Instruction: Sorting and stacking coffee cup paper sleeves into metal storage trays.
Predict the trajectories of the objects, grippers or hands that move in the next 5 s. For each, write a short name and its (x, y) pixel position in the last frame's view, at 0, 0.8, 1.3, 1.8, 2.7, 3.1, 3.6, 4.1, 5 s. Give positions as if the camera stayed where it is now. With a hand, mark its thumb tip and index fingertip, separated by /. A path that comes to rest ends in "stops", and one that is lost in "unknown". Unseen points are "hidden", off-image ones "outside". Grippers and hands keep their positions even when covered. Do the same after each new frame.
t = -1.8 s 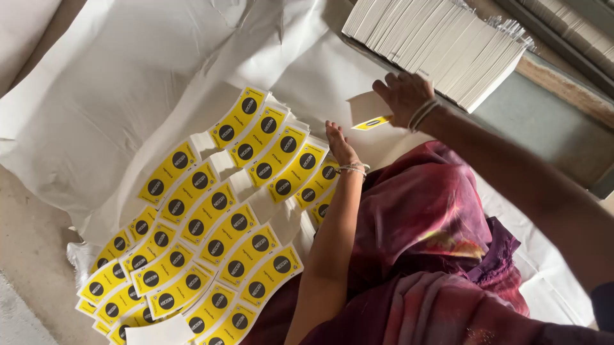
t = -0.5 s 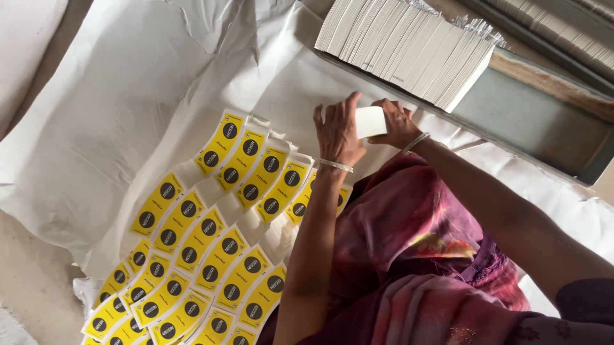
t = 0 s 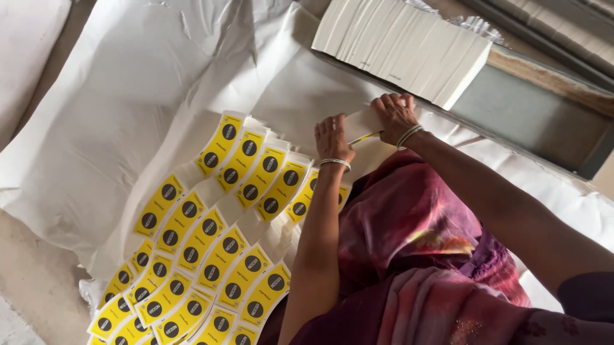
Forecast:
stack of yellow paper cup sleeves: (364, 125) (466, 85) (464, 80) (470, 70) (461, 46) hidden hidden hidden hidden
stack of yellow paper cup sleeves: (158, 205) (158, 205) (158, 205) (158, 205) (158, 205) (158, 205) (158, 205) (158, 205) (104, 178)
left hand: (349, 145)/(342, 116) (414, 133)/(371, 77) (393, 173)/(369, 145) (375, 175)/(356, 153) (366, 225)/(341, 193) (343, 231)/(335, 213) (154, 225)/(147, 214) (142, 150)/(155, 163) (151, 152)/(163, 158)
right hand: (383, 132)/(374, 104) (454, 105)/(475, 107) (438, 96)/(470, 91) (426, 99)/(487, 75) (436, 58)/(480, 50) (354, 128)/(354, 120) (269, 79)/(264, 63) (173, 114)/(181, 119) (165, 136)/(177, 115)

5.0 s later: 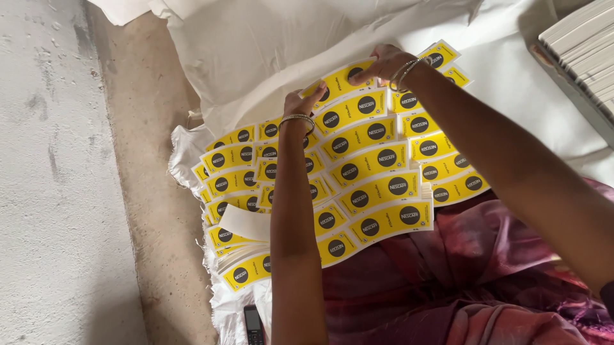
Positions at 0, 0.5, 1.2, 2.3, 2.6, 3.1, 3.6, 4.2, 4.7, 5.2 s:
stack of yellow paper cup sleeves: (341, 82) (331, 92) (322, 92) (321, 92) (299, 96) (477, 94) (462, 288) (516, 288) (513, 275) (487, 256)
left hand: (326, 85)/(319, 96) (332, 110)/(319, 96) (329, 108)/(305, 87) (313, 111)/(314, 120) (310, 114)/(309, 116) (312, 122)/(311, 120) (391, 272)/(419, 263) (336, 245)/(358, 226) (303, 223)/(317, 186) (312, 211)/(314, 188)
right hand: (353, 80)/(369, 69) (357, 91)/(358, 75) (338, 108)/(331, 85) (328, 119)/(316, 97) (321, 128)/(306, 97) (465, 69)/(478, 56) (453, 229)/(438, 224) (510, 226)/(496, 219) (514, 215)/(508, 209) (496, 204)/(490, 190)

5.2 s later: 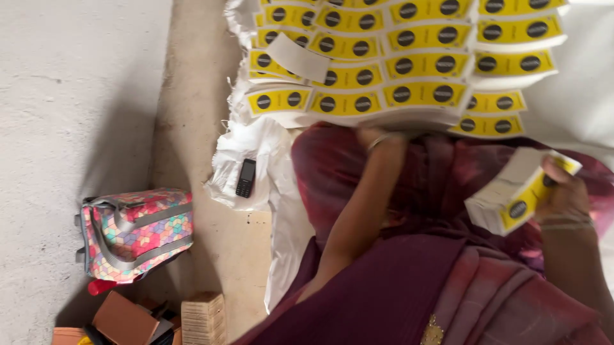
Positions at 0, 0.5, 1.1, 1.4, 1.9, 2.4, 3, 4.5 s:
stack of yellow paper cup sleeves: (523, 192) (511, 201) (518, 208) (526, 202) (530, 202) (568, 128) (587, 141) outside
single white-backed paper cup sleeve: (298, 58) (298, 58) (298, 58) (298, 58) (298, 58) (329, 89) (329, 51) outside
left hand: (361, 112)/(369, 95) (219, 122)/(234, 102) (243, 75)/(263, 69) (274, 4)/outside outside (328, 99)/(335, 60) (346, 78)/(332, 68) (604, 214)/outside
right hand: (546, 163)/(545, 152) (532, 169)/(529, 160) (533, 174)/(524, 171) (540, 168)/(528, 171) (538, 164)/(537, 149) (547, 138)/(586, 114) (572, 141)/(583, 124) outside

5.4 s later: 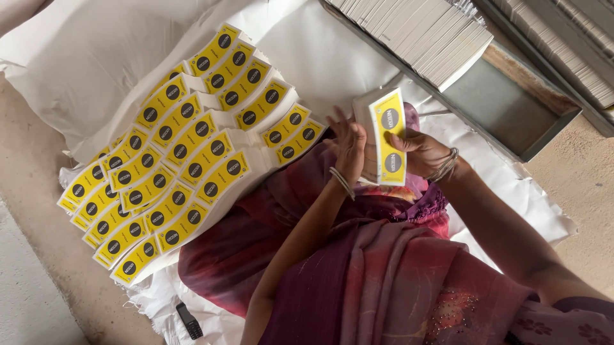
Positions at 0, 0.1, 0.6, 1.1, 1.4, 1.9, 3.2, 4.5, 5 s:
stack of yellow paper cup sleeves: (382, 136) (382, 135) (462, 144) (472, 164) (469, 169) (458, 164) (480, 141) (470, 87) (474, 86)
left hand: (356, 124)/(365, 104) (360, 127)/(347, 104) (440, 142)/(442, 107) (432, 158)/(469, 133) (431, 167)/(469, 143) (440, 168)/(466, 134) (470, 136)/(463, 107) (418, 115)/(421, 111) (426, 110)/(423, 109)
right hand: (393, 138)/(371, 136) (390, 133)/(372, 134) (459, 159)/(476, 141) (468, 181)/(503, 163) (503, 187)/(507, 180) (458, 184)/(479, 163) (472, 161)/(477, 142) (428, 111)/(484, 88) (435, 98)/(490, 83)

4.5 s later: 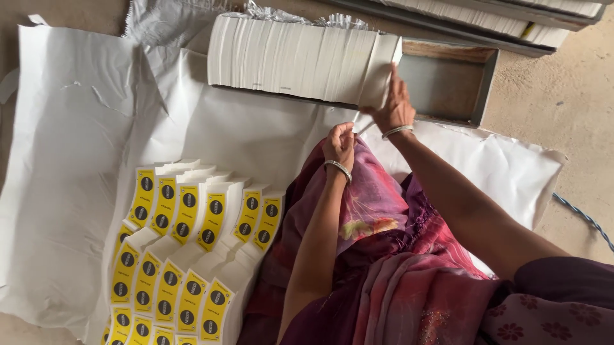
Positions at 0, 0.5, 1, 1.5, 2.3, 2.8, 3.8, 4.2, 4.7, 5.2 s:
stack of yellow paper cup sleeves: (212, 221) (212, 221) (212, 221) (212, 221) (212, 221) (212, 221) (207, 218) (275, 153) (259, 134) (255, 138)
left hand: (349, 130)/(351, 124) (352, 128)/(350, 124) (346, 133)/(347, 129) (337, 188)/(326, 169) (346, 191)/(329, 173) (303, 260)/(309, 247) (216, 163)/(210, 164) (217, 164)/(207, 163) (224, 172)/(205, 153) (215, 163)/(193, 138)
right hand: (358, 116)/(394, 66) (357, 97)/(398, 55) (391, 77)/(419, 56) (369, 90)/(398, 50) (382, 48)/(420, 25) (294, 95)/(284, 94) (226, 218)/(218, 198) (298, 137)/(301, 133) (274, 133)/(276, 117) (247, 161)/(246, 143)

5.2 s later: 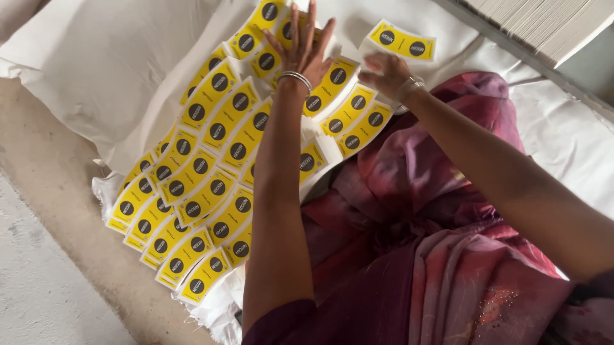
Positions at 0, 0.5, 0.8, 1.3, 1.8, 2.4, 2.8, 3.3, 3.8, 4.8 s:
stack of yellow paper cup sleeves: (402, 42) (402, 42) (402, 42) (402, 42) (402, 42) (402, 42) (402, 42) (412, 64) (434, 44) (429, 70)
stack of yellow paper cup sleeves: (305, 72) (305, 72) (305, 72) (301, 75) (312, 68) (405, 73) (427, 42) (420, 53) (447, 47) (434, 73)
left hand: (330, 62)/(335, 20) (253, 34)/(221, 14) (264, 39)/(247, 35) (300, 31)/(314, 23) (301, 33)/(307, 36) (299, 30)/(308, 26) (387, 23)/(390, 2) (423, 72)/(401, 85) (421, 82)/(400, 63) (419, 84)/(400, 45)
right hand: (360, 77)/(367, 60) (336, 51)/(340, 37) (316, 66)/(322, 45) (307, 62)/(319, 53) (306, 84)/(312, 65) (420, 82)/(427, 70) (436, 44)/(436, 49) (413, 63)/(419, 51) (432, 78)/(462, 33) (431, 91)/(430, 49)

